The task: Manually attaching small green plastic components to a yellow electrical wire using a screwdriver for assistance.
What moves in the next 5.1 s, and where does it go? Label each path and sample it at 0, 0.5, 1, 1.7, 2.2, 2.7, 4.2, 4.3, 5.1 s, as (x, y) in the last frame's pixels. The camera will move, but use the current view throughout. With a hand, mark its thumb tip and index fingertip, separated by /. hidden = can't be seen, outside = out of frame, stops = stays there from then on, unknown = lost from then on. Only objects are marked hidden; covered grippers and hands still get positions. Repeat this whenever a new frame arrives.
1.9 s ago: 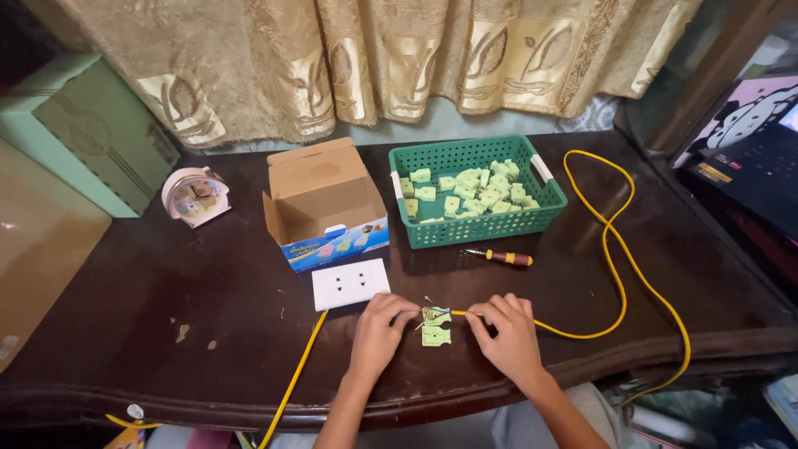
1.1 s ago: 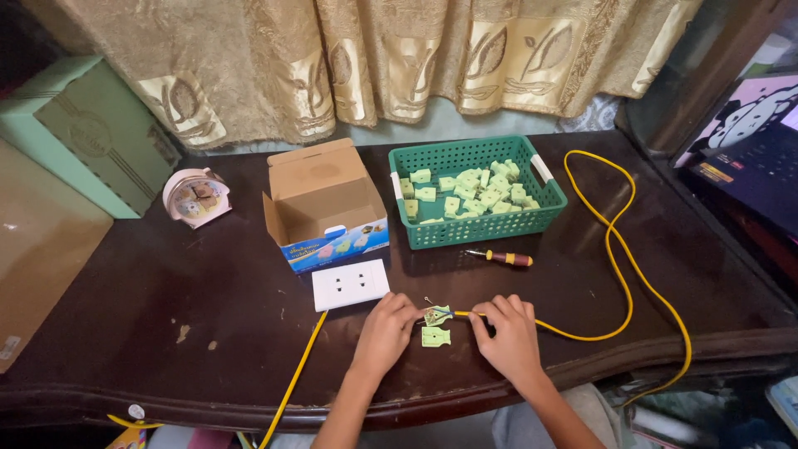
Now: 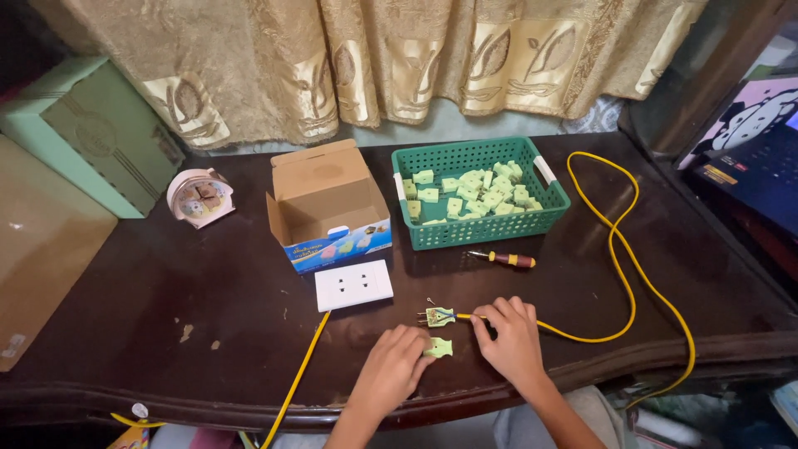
green two-pin plug body: (439, 317) (440, 315) (440, 319) (442, 317) (447, 320) (462, 306) (440, 305) (440, 300) (432, 291)
green plastic plug cover: (438, 348) (446, 336) (442, 316) (443, 314) (448, 317) (464, 303) (442, 302) (440, 298) (432, 290)
left hand: (433, 357)/(425, 353) (446, 347)/(443, 329) (441, 328)/(438, 312) (438, 324)/(437, 310) (441, 329)/(435, 302) (435, 315)/(428, 300) (431, 312)/(430, 314) (431, 308)/(432, 308) (441, 323)/(433, 291)
right hand: (473, 316)/(476, 319) (473, 316)/(476, 318) (473, 316)/(476, 319) (469, 320)/(469, 306) (450, 326)/(451, 319) (464, 313)/(468, 307) (441, 317)/(438, 310) (443, 311)/(440, 318) (443, 298)/(435, 293)

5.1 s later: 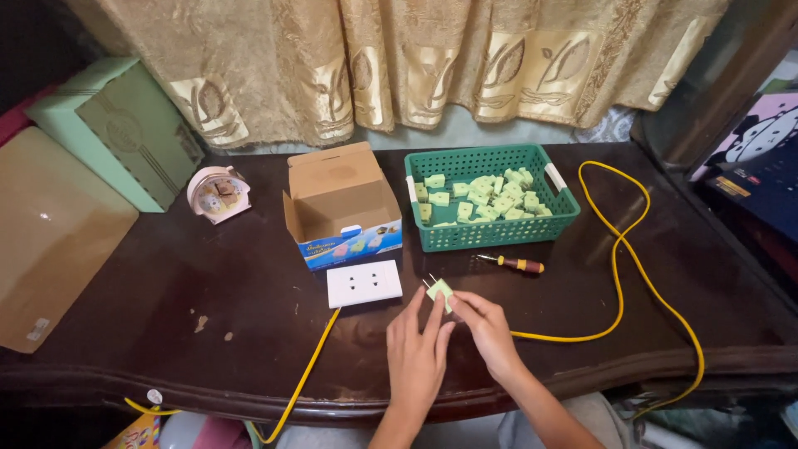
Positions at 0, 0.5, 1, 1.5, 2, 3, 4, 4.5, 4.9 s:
green two-pin plug body: (440, 294) (425, 288) (422, 292) (422, 292) (417, 290) (412, 295) (413, 295) (418, 294) (421, 295)
green plastic plug cover: (440, 293) (425, 288) (422, 292) (422, 292) (417, 290) (413, 295) (413, 295) (419, 294) (422, 295)
red and yellow screwdriver: (512, 263) (512, 263) (512, 263) (512, 263) (512, 263) (512, 262) (448, 310) (451, 313) (454, 314)
left hand: (449, 325)/(442, 294) (431, 298)/(432, 290) (424, 301)/(423, 300) (425, 300)/(425, 297) (420, 301)/(423, 296) (411, 302)/(414, 299) (414, 303)/(414, 300) (420, 305)/(419, 303) (422, 306)/(422, 303)
right hand: (451, 301)/(443, 296) (438, 319)/(430, 292) (441, 308)/(441, 302) (436, 295)/(441, 288) (427, 297)/(422, 293) (510, 278)/(515, 253) (438, 316)/(448, 308) (442, 298)/(434, 286) (438, 319)/(454, 313)

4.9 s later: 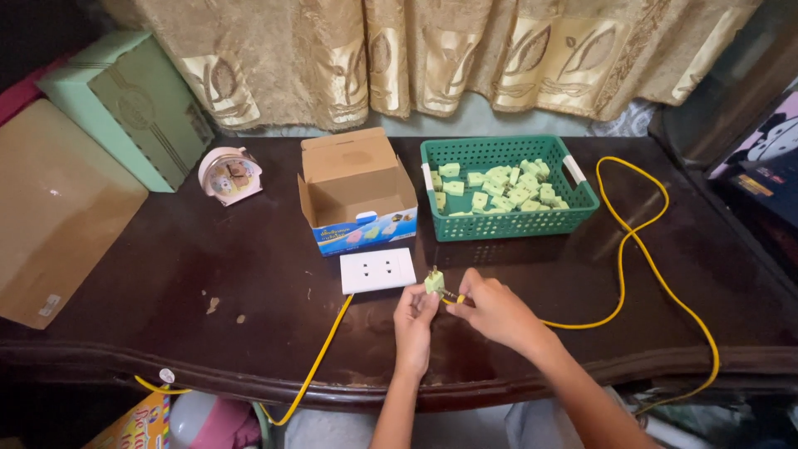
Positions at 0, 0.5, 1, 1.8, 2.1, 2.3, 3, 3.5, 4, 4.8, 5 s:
right hand: (451, 308)/(468, 302) (457, 286)/(467, 299) (446, 311)/(469, 305) (438, 311)/(461, 287) (447, 315)/(471, 306) (445, 304)/(465, 316) (442, 312)/(468, 301) (460, 284)/(485, 322) (452, 297)/(472, 316) (450, 306)/(465, 319) (451, 301)/(464, 327)

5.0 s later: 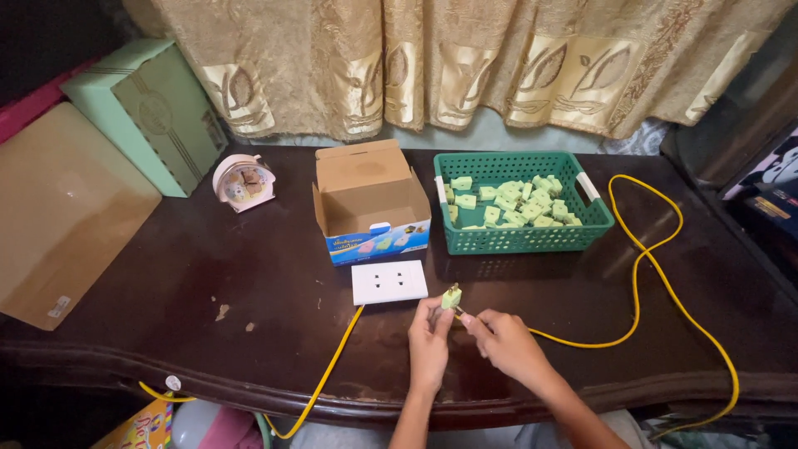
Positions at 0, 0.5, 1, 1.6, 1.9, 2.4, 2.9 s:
green two-pin plug body: (451, 298) (451, 299) (448, 298) (450, 301) (450, 301) (438, 298) (432, 298)
green plastic plug cover: (453, 299) (452, 300) (450, 299) (451, 303) (452, 303) (439, 298) (433, 298)
red and yellow screwdriver: (476, 324) (480, 334) (475, 338) (477, 344) (475, 345) (480, 344) (518, 283)
left hand: (449, 310)/(451, 303) (448, 310)/(449, 304) (443, 311)/(446, 302) (445, 311)/(448, 303) (445, 309)/(449, 303) (440, 308)/(437, 301) (434, 302)/(431, 286)
right hand: (463, 316)/(476, 344) (469, 305)/(454, 331) (469, 310)/(458, 339) (460, 316)/(457, 336) (463, 315)/(454, 338) (462, 327)/(464, 342) (506, 284)/(510, 273)

